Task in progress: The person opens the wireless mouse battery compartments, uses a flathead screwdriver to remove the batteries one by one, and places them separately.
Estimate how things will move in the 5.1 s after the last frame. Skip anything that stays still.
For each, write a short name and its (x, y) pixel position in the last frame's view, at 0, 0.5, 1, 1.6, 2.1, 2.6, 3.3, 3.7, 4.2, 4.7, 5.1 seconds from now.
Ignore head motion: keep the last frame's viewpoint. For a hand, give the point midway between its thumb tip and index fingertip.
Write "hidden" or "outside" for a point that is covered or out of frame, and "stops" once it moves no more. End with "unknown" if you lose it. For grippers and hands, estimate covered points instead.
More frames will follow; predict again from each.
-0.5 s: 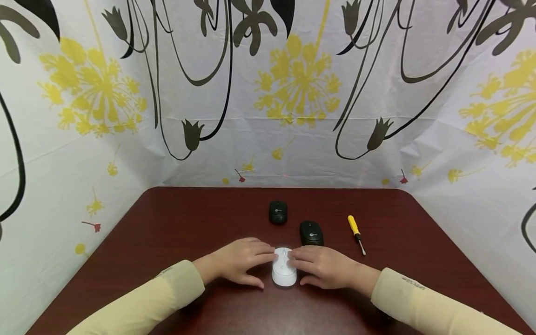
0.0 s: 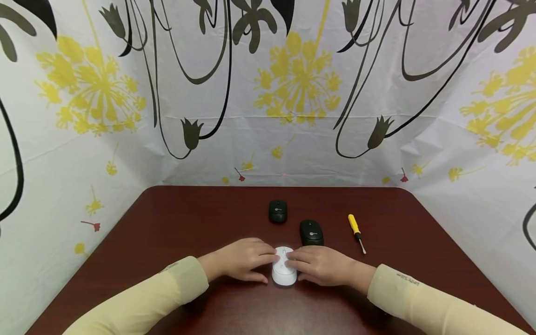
white wireless mouse: (284, 266) (284, 266) (285, 266) (284, 262) (284, 256) (284, 250) (283, 252) (282, 256) stops
left hand: (278, 270) (281, 270) (283, 270) (283, 264) (282, 256) (283, 248) (281, 241) (278, 243) (282, 249) stops
right hand: (297, 272) (295, 272) (295, 272) (297, 263) (296, 255) (295, 247) (294, 240) stops

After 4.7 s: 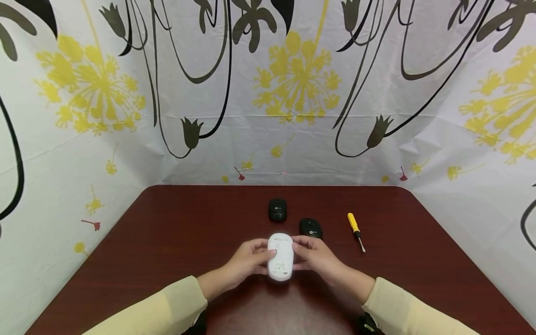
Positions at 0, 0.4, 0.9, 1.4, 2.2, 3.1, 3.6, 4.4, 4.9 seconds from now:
white battery cover: (285, 243) (283, 242) (284, 241) (284, 243) (285, 240) (289, 228) (305, 231) (318, 257) (321, 266)
right hand: (294, 241) (292, 239) (285, 242) (285, 244) (287, 240) (295, 225) (312, 227) (323, 256) (327, 264)

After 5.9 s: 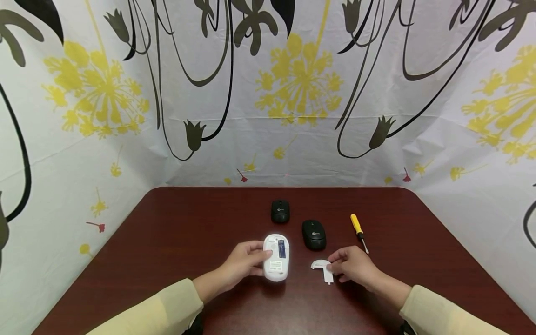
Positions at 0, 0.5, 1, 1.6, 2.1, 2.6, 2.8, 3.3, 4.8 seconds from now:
right hand: (333, 268) (332, 268) (333, 269) (338, 254) (351, 225) (361, 213) (363, 213) (364, 218) (360, 223)

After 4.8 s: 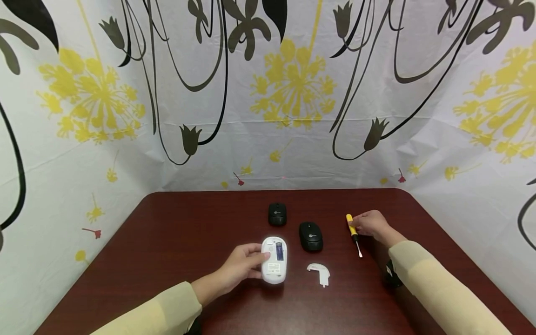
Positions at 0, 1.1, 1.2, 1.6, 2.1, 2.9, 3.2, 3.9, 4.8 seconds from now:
yellow flathead screwdriver: (353, 234) (342, 223) (341, 222) (331, 221) (318, 221) (296, 221) (291, 224) (283, 231) (283, 230)
right hand: (356, 224) (348, 207) (347, 206) (338, 203) (327, 202) (307, 204) (301, 210) (290, 224) (289, 222)

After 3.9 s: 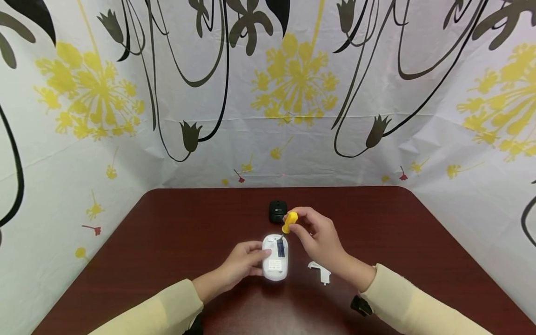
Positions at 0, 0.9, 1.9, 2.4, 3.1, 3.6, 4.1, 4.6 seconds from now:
white wireless mouse: (275, 258) (276, 258) (277, 266) (277, 268) stops
yellow flathead screwdriver: (286, 230) (285, 229) (293, 222) (293, 224) (294, 226) (294, 228) stops
left hand: (276, 250) (277, 251) (278, 258) stops
right hand: (292, 223) (290, 220) (302, 203) (302, 208) (303, 212) (303, 213) (302, 215) (302, 220)

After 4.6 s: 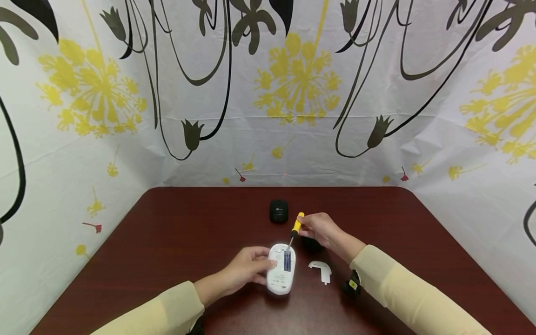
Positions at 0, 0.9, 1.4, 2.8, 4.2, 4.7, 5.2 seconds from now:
yellow flathead screwdriver: (296, 231) (298, 218) (296, 218) (295, 223) (304, 213) (324, 205) (340, 207)
right hand: (303, 219) (309, 204) (307, 199) (305, 206) (315, 197) (333, 187) (348, 188)

